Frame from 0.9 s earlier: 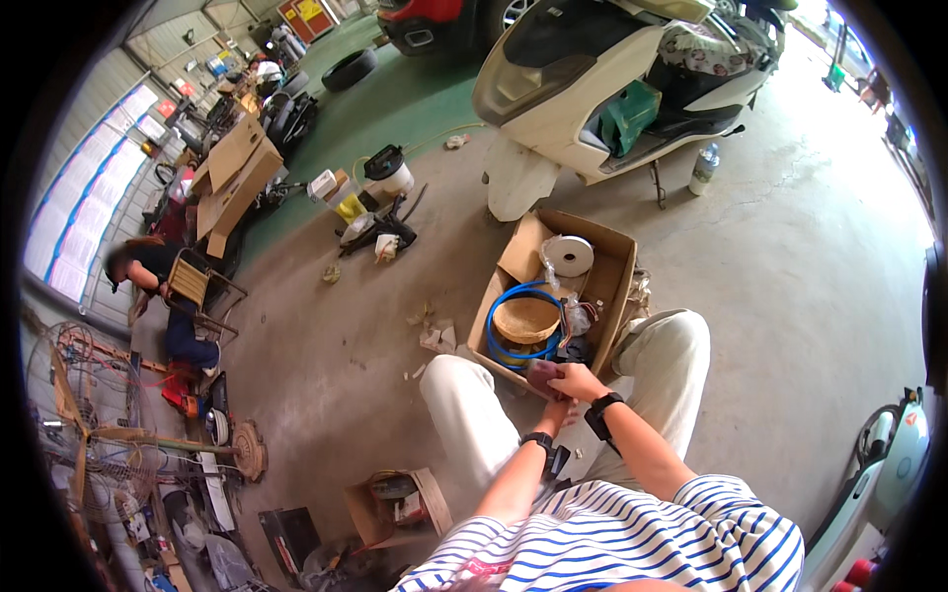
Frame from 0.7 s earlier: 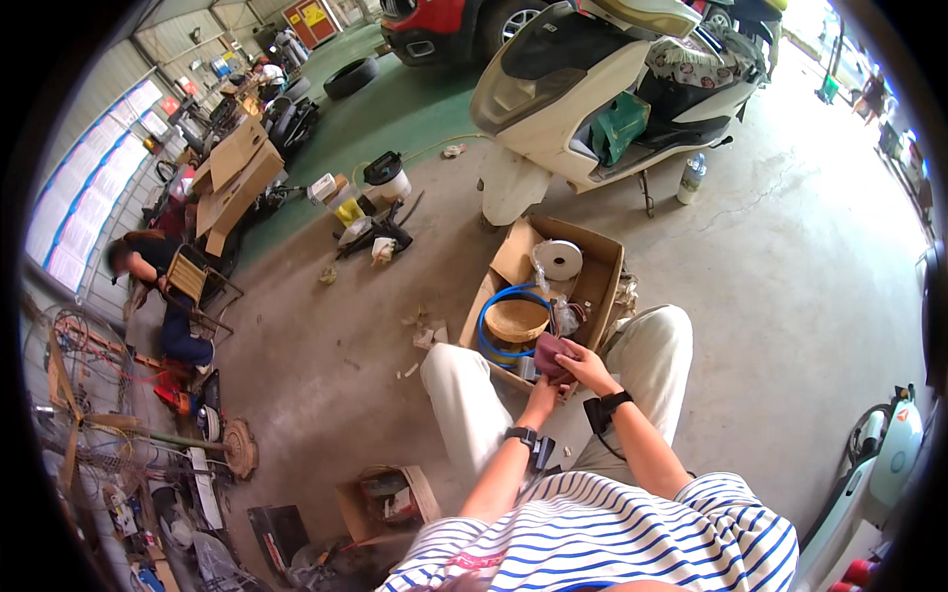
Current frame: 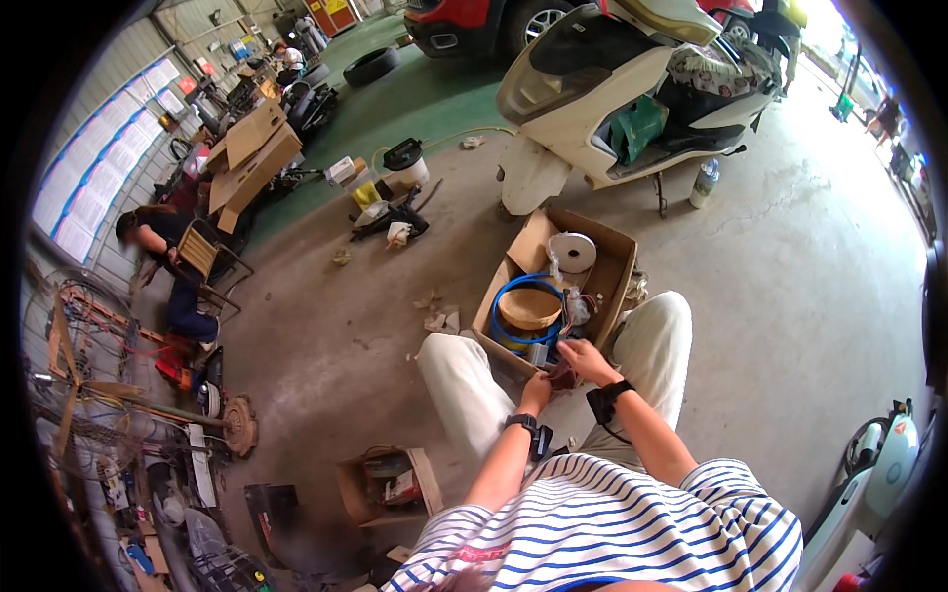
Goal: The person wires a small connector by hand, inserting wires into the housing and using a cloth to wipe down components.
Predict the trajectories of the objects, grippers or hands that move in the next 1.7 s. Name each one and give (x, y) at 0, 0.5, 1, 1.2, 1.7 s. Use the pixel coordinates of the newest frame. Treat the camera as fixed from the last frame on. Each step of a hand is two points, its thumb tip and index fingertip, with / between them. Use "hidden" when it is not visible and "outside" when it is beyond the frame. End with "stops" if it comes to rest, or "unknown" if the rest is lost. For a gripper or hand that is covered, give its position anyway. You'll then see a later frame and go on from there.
maroon cloth: (563, 376) (575, 366) (563, 372) (560, 358) (544, 354)
left hand: (545, 377)/(549, 371) (557, 371)/(558, 367) (557, 357)/(560, 359) (557, 362)/(550, 360) (549, 367)/(534, 351)
right hand: (558, 346)/(559, 352) (559, 370)/(554, 350) (558, 368)/(567, 365) (572, 352)/(572, 355) (553, 345)/(558, 345)

